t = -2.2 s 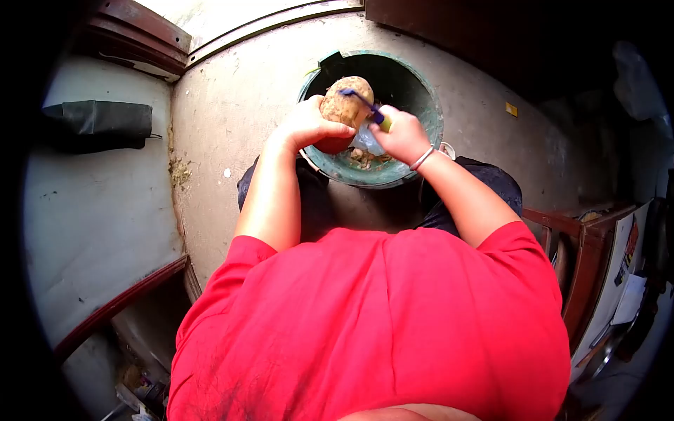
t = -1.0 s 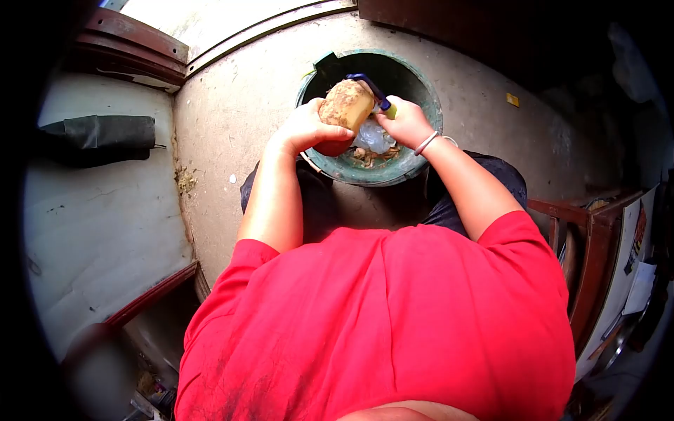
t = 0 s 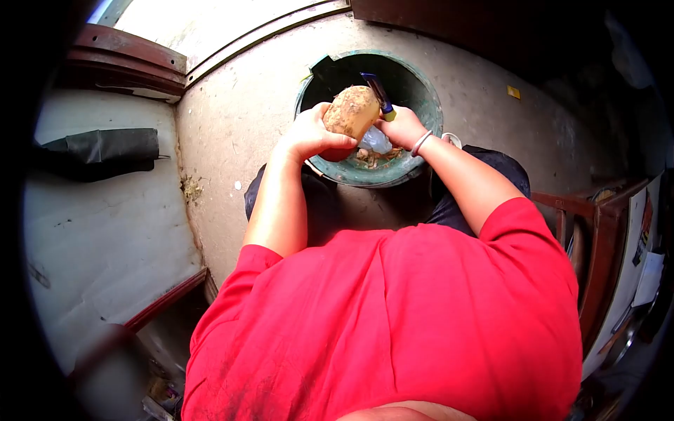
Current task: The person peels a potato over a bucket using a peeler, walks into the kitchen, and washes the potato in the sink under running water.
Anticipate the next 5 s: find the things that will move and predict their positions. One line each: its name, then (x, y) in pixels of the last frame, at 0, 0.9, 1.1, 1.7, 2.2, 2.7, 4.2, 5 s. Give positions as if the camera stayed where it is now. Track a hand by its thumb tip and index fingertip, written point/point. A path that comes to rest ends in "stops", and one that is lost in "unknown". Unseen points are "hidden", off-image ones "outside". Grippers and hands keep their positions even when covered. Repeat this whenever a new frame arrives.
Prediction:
large potato: (351, 114) (372, 122) (352, 110) (344, 107) (341, 108) (343, 112) (347, 112) (350, 118)
blue peeler with green grip: (382, 100) (357, 95) (381, 105) (356, 126) (361, 116) (365, 115) (379, 97) (384, 107)
left hand: (352, 143)/(337, 113) (370, 151)/(361, 118) (354, 140)/(339, 109) (349, 139)/(331, 109) (346, 137)/(328, 111) (345, 140)/(328, 114) (349, 140)/(333, 110) (352, 132)/(342, 120)
right hand: (371, 116)/(374, 119) (364, 128)/(365, 134) (371, 124)/(377, 128) (366, 137)/(370, 129) (364, 131)/(373, 121) (378, 130)/(380, 121) (375, 114)/(379, 109) (380, 128)/(389, 129)

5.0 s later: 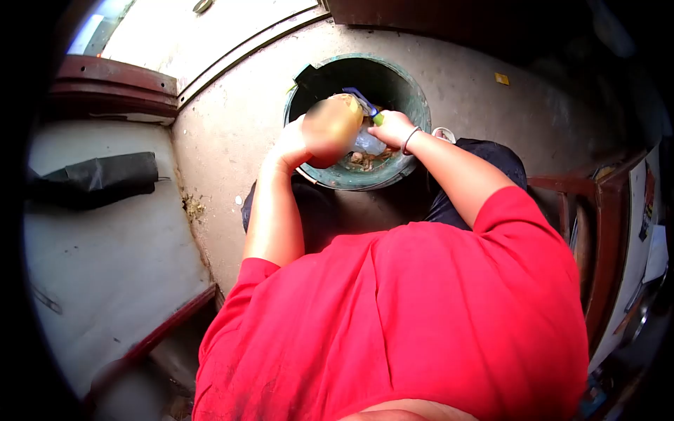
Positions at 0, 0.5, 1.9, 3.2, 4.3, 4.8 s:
large potato: (335, 124) (328, 117) (334, 127) (341, 117) (326, 114) (333, 121)
blue peeler with green grip: (370, 109) (344, 133) (356, 115) (375, 97) (341, 135) (349, 125)
left hand: (338, 137)/(328, 126) (334, 140)/(323, 128) (338, 151)/(322, 131) (346, 153)/(331, 112) (336, 147)/(324, 124) (339, 153)/(332, 138)
right hand: (368, 130)/(377, 130) (353, 144)/(352, 131) (371, 127)/(370, 123) (359, 124)/(346, 108) (352, 150)/(352, 140) (365, 133)/(363, 126)

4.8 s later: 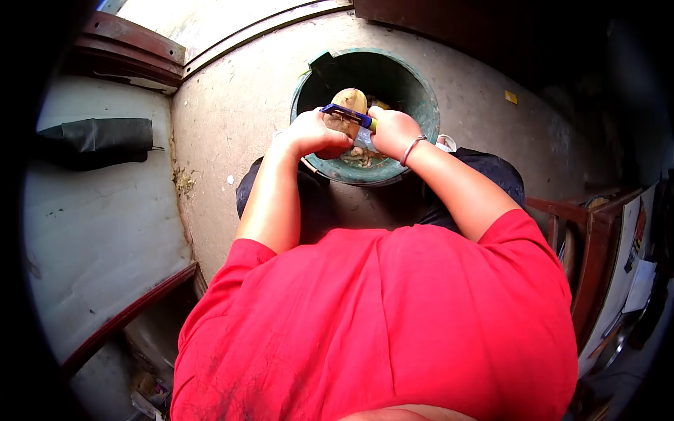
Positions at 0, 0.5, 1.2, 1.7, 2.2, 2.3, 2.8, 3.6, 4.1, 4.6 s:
large potato: (345, 112) (348, 112) (345, 114) (342, 111) (341, 104) (343, 106) (344, 112) (353, 105) (348, 94) (336, 96)
blue peeler with green grip: (360, 119) (378, 96) (376, 97) (375, 97) (351, 123) (355, 119) (385, 97) (376, 108) (378, 99) (358, 117)
left hand: (348, 145)/(341, 129) (349, 142)/(342, 121) (348, 140)/(340, 123) (345, 141)/(336, 119) (346, 134)/(336, 112) (348, 135)/(338, 115) (347, 141)/(335, 119) (356, 138)/(339, 92) (359, 134)/(340, 87) (345, 128)/(317, 86)
right hand: (376, 130)/(374, 122) (379, 118)/(389, 112) (384, 114)/(389, 108) (376, 117)/(385, 110) (361, 139)/(363, 128) (371, 130)/(371, 122) (385, 118)/(395, 110) (355, 124)/(355, 133) (362, 120)/(357, 121) (356, 135)/(359, 122)

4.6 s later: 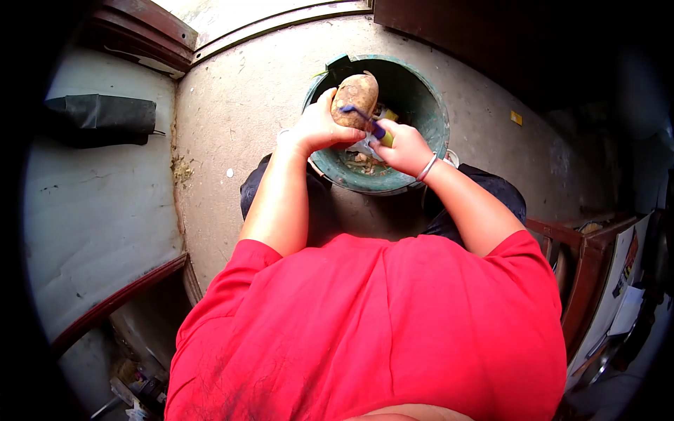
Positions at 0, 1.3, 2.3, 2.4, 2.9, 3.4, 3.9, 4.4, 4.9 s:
large potato: (354, 102) (353, 105) (355, 112) (354, 113) (353, 116) (356, 117) (356, 113) (358, 112) (362, 114)
blue peeler with green grip: (373, 126) (373, 131) (419, 91) (411, 101) (446, 95) (434, 143) (378, 126) (371, 128) (384, 117)
left hand: (360, 136)/(335, 89) (356, 134)/(347, 107) (359, 138)/(351, 114) (358, 137)/(349, 113) (355, 142)/(344, 115) (358, 143)/(347, 115) (357, 141)/(349, 112) (360, 141)/(351, 111) (362, 146)/(353, 106)
right hand: (370, 144)/(373, 131) (372, 144)/(380, 138) (401, 103)/(409, 100) (403, 111)/(414, 110) (448, 105)/(453, 96) (449, 159)/(450, 156) (380, 150)/(385, 136) (380, 152)/(382, 141) (383, 136)/(392, 134)

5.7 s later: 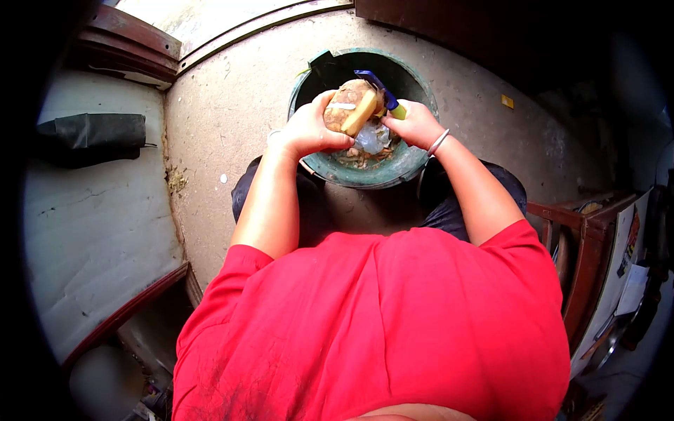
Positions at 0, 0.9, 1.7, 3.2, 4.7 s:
blue peeler with green grip: (386, 96) (398, 89) (398, 87) (355, 122) (388, 90)
right hand: (383, 121)/(385, 119) (388, 108)/(396, 110) (389, 107)/(395, 109) (354, 142)/(367, 136) (370, 113)/(366, 108)

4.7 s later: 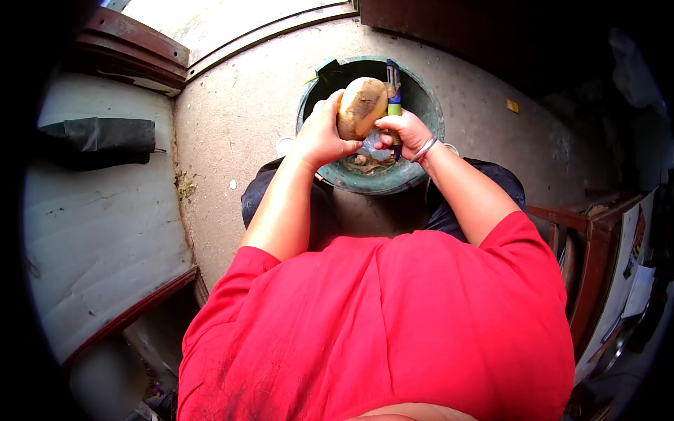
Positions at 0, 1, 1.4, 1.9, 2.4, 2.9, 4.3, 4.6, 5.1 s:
large potato: (361, 107) (344, 107) (343, 110) (341, 110) (349, 112) (350, 117) stops
blue peeler with green grip: (394, 98) (395, 92) (400, 107) (372, 112) (359, 131) (398, 96) (390, 109) (385, 102) (392, 100)
left hand: (358, 143)/(343, 91) (347, 141)/(331, 114) (346, 142)/(331, 117) (345, 142)/(332, 121) (347, 144)/(334, 120) (347, 145)/(339, 127) (351, 149)/(339, 120) (348, 149)/(337, 120) (354, 154)/(343, 116)
right hand: (377, 121)/(373, 115) (378, 116)/(381, 110) (402, 126)/(411, 116) (370, 135)/(376, 127) (363, 145)/(368, 139) (392, 118)/(399, 118) (383, 132)/(391, 135) (378, 125)/(383, 126) (378, 127)/(377, 120)

